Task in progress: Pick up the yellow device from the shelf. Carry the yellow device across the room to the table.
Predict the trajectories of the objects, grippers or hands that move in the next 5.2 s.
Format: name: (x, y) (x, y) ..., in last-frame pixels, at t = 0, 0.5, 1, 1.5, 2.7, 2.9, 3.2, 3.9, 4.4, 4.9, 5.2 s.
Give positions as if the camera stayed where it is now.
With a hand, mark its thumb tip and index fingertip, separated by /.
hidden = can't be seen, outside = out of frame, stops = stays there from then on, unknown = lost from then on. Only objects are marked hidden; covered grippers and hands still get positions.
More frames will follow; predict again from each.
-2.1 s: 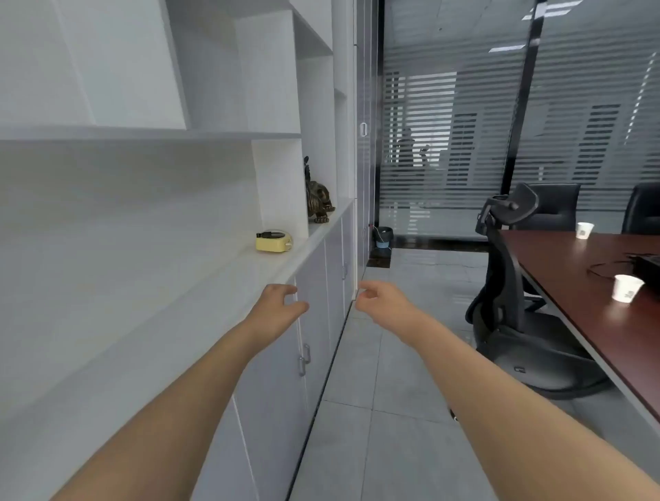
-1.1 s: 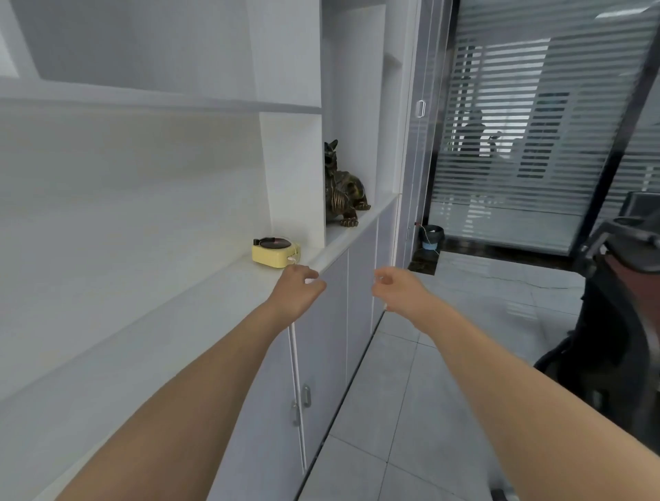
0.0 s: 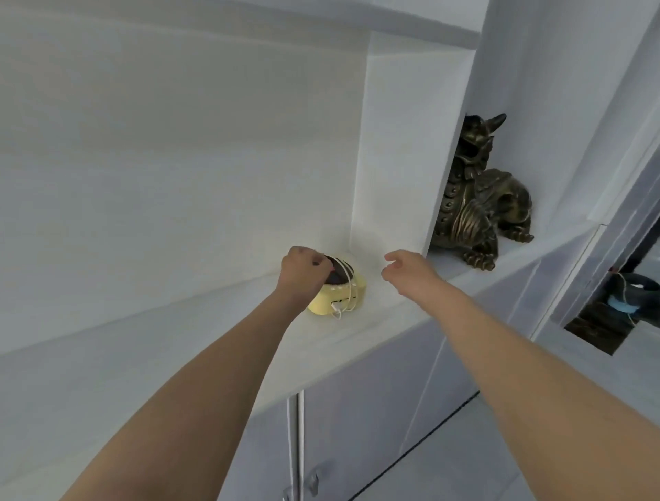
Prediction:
yellow record-player-style device with white cable: (336, 286) (336, 286) (328, 282) (334, 276) (345, 247) (354, 249) (359, 261) (503, 301) outside outside outside
left hand: (324, 263)/(325, 278) (289, 270)/(276, 269) (305, 279)/(289, 287) (318, 262)/(317, 277) (329, 251)/(344, 245) (336, 248)/(350, 247) (346, 246)/(356, 250) (503, 280)/(498, 288) outside outside outside
right hand: (383, 268)/(384, 254) (349, 261)/(353, 250) (342, 247)/(343, 283) (346, 262)/(346, 286) (348, 223)/(356, 232) (361, 227)/(365, 238) (365, 243)/(372, 252) (524, 283)/(513, 281) outside outside outside

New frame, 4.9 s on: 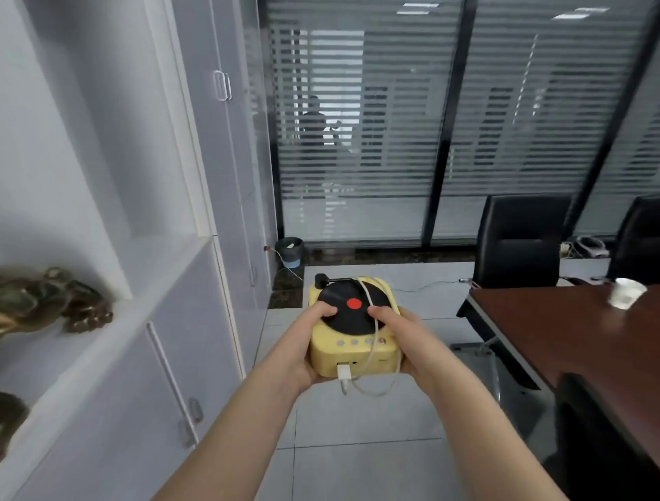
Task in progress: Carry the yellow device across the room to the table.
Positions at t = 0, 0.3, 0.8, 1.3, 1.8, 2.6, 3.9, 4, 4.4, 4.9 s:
yellow record-player-style device with white cable: (354, 325) (363, 276) (383, 233) (388, 206) (402, 192) (429, 177) (498, 172) (506, 171) (528, 172) (559, 170)
left hand: (342, 311)/(349, 318) (359, 257)/(363, 269) (382, 214)/(371, 218) (384, 196)/(374, 189) (401, 183)/(396, 183) (428, 169)/(427, 170) (499, 166)/(502, 165) (507, 165)/(510, 164) (530, 166)/(533, 167) (560, 164)/(564, 165)
right hand: (366, 307)/(367, 310) (374, 267)/(375, 272) (387, 216)/(410, 218) (394, 198)/(398, 194) (409, 182)/(414, 183) (435, 169)/(439, 172) (504, 165)/(510, 170) (512, 164)/(518, 168) (535, 165)/(539, 170) (566, 163)/(571, 168)

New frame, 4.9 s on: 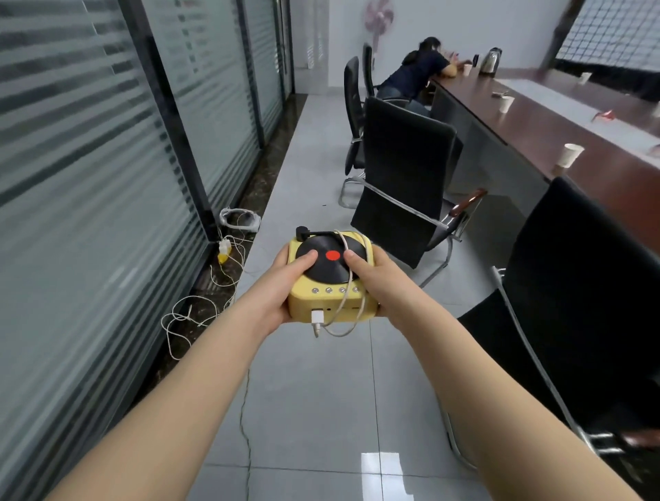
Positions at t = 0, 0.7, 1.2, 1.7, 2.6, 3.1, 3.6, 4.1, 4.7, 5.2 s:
yellow record-player-style device with white cable: (331, 275) (320, 165) (300, 139) (284, 119) (297, 94) (289, 85) (290, 80) (299, 68) (299, 63) (296, 59)
left hand: (317, 252)/(315, 238) (311, 149)/(311, 145) (292, 125)/(292, 123) (278, 108)/(277, 104) (292, 85)/(292, 82) (285, 76)/(285, 73) (286, 72)/(286, 71) (296, 60)/(296, 59) (296, 56)/(296, 56) (294, 53)/(294, 51)
right hand: (343, 245)/(351, 244) (325, 146)/(331, 152) (304, 122)/(310, 129) (288, 106)/(294, 113) (301, 84)/(304, 90) (293, 75)/(297, 80) (293, 70)/(296, 76) (302, 60)/(305, 64) (302, 55)/(305, 61) (299, 52)/(302, 58)

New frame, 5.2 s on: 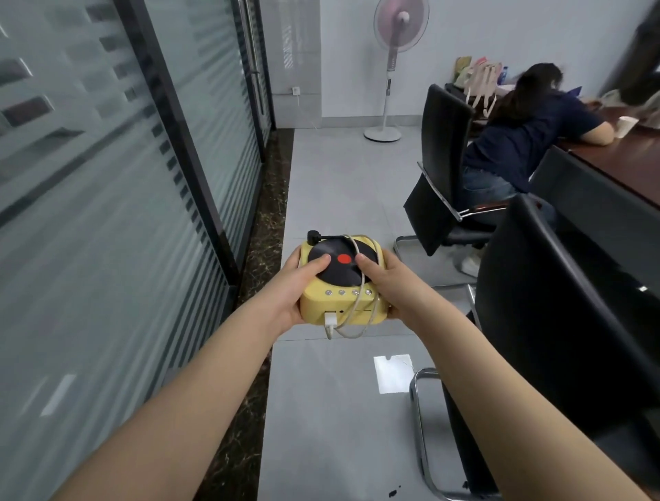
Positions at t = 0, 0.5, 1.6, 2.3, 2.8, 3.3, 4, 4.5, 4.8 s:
yellow record-player-style device with white cable: (342, 279) (344, 208) (339, 128) (331, 100) (326, 89) (320, 76) (338, 68) (360, 60) (371, 60)
left hand: (332, 257)/(331, 245) (335, 189)/(330, 184) (333, 114)/(331, 112) (326, 89)/(324, 90) (322, 79)/(320, 78) (317, 66)/(316, 67) (336, 59)/(336, 60) (357, 51)/(358, 52) (369, 51)/(370, 53)
right hand: (356, 252)/(360, 254) (353, 185)/(355, 192) (345, 113)/(348, 121) (336, 87)/(338, 95) (330, 77)/(333, 85) (324, 66)/(328, 73) (343, 59)/(346, 65) (364, 51)/(368, 58) (375, 51)/(379, 58)

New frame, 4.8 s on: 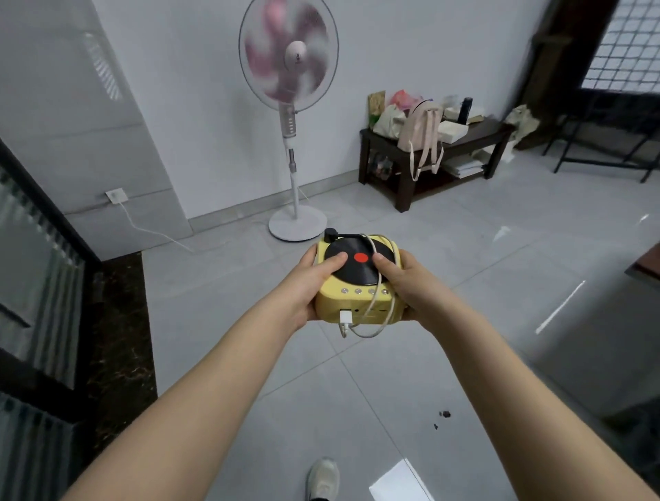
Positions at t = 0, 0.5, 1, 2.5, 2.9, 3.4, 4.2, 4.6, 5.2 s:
yellow record-player-style device with white cable: (359, 278) (382, 204) (430, 171) (530, 118) (566, 110) (597, 104) (657, 105) outside outside
left hand: (348, 254)/(341, 244) (377, 178)/(374, 174) (427, 149)/(425, 146) (531, 100)/(532, 101) (569, 93)/(571, 94) (601, 89)/(603, 88) outside outside outside
right hand: (372, 252)/(379, 252) (395, 179)/(398, 186) (444, 148)/(447, 158) (542, 101)/(546, 110) (579, 92)/(585, 105) (610, 87)/(615, 99) outside outside outside

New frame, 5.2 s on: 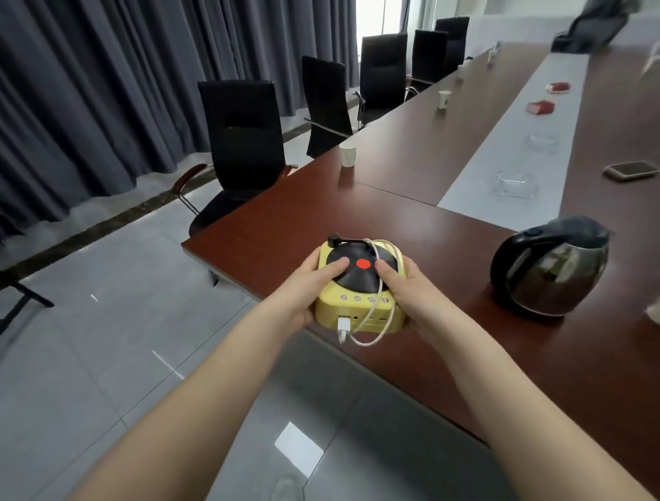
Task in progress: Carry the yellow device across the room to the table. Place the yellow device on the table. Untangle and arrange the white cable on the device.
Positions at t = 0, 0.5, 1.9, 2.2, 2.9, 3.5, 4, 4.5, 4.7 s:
yellow record-player-style device with white cable: (360, 285) (385, 217) (471, 184) (475, 191) (473, 201) (473, 196) (473, 196) (474, 198) (479, 197)
left hand: (349, 260)/(348, 245) (379, 193)/(384, 187) (469, 172)/(466, 166) (475, 178)/(470, 173) (469, 182)/(459, 184) (457, 177)/(445, 178) (461, 166)/(451, 187) (472, 178)/(467, 197) (481, 177)/(472, 198)
right hand: (372, 257)/(379, 254) (399, 195)/(412, 200) (481, 173)/(482, 177) (486, 181)/(485, 184) (482, 190)/(484, 199) (502, 192)/(511, 203) (519, 189)/(519, 194) (516, 203)/(511, 206) (516, 205)/(511, 209)

